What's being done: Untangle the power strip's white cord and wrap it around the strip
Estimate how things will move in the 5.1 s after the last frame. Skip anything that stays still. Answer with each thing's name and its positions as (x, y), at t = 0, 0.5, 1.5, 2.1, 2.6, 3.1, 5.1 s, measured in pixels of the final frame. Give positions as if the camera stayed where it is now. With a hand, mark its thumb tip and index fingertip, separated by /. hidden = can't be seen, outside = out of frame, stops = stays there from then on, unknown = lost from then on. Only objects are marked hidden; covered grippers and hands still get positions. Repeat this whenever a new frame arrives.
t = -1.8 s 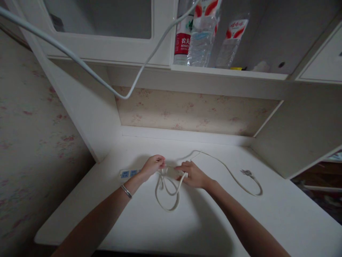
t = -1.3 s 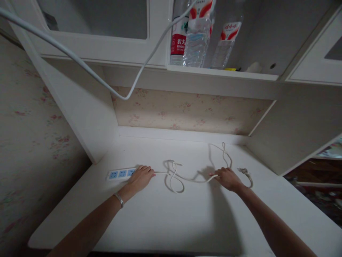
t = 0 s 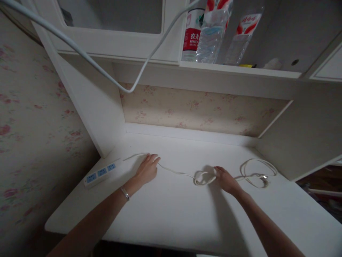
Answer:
white power strip with blue sockets and cord: (103, 173) (103, 173) (102, 173) (105, 177) (134, 176) (144, 181) (158, 174)
left hand: (155, 167)/(162, 160) (177, 170)/(178, 174) (138, 166)/(138, 158) (117, 177)/(115, 170) (137, 184)/(135, 170) (145, 185)/(151, 176) (158, 182)/(159, 167)
right hand: (219, 178)/(212, 170) (213, 173)/(210, 170) (230, 170)/(230, 162) (175, 167)/(170, 158) (151, 174)/(152, 161) (153, 189)/(158, 186) (167, 181)/(169, 189)

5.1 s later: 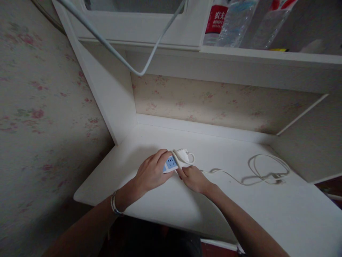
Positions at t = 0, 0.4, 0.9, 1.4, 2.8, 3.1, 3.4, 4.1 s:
white power strip with blue sockets and cord: (170, 163) (167, 157) (184, 186) (180, 172) (189, 190) (187, 178) (177, 158) (178, 160)
left hand: (170, 169)/(172, 156) (167, 161)/(169, 151) (182, 195)/(189, 181) (182, 182)/(184, 165) (189, 204)/(192, 189) (190, 191)/(190, 174) (183, 165)/(179, 153) (180, 166)/(182, 155)
right hand: (177, 170)/(179, 177) (180, 172)/(184, 174) (183, 155)/(191, 169) (182, 162)/(184, 170) (187, 156)/(187, 170) (189, 157)/(188, 171) (192, 166)/(192, 180) (184, 185)/(190, 188)

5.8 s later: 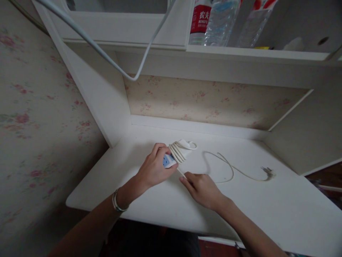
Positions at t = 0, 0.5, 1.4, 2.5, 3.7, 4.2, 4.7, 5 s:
white power strip with blue sockets and cord: (171, 157) (177, 167) (170, 154) (178, 161) (191, 193) (171, 149) (174, 161) (184, 189)
left hand: (174, 165)/(171, 154) (177, 175)/(178, 164) (171, 162)/(171, 151) (175, 170)/(177, 155) (185, 201)/(188, 186) (169, 156)/(168, 149) (169, 167)/(172, 160) (176, 195)/(181, 185)
right hand: (183, 178)/(187, 184) (181, 176)/(190, 180) (183, 168)/(184, 182) (186, 166)/(190, 178) (184, 152)/(190, 164) (186, 175)/(191, 179) (183, 179)/(189, 179) (184, 156)/(192, 160)

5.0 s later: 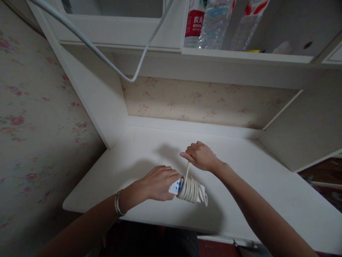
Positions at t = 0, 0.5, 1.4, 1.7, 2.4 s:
white power strip with blue sockets and cord: (182, 188) (179, 169) (191, 187) (195, 197) (180, 169)
left hand: (174, 194)/(180, 184) (174, 178)/(177, 162) (184, 193)/(188, 180) (194, 217)/(193, 190) (181, 178)/(178, 172)
right hand: (182, 155)/(189, 159) (183, 175)/(182, 182) (192, 187)/(188, 176) (187, 190)/(184, 178) (191, 174)/(191, 174)

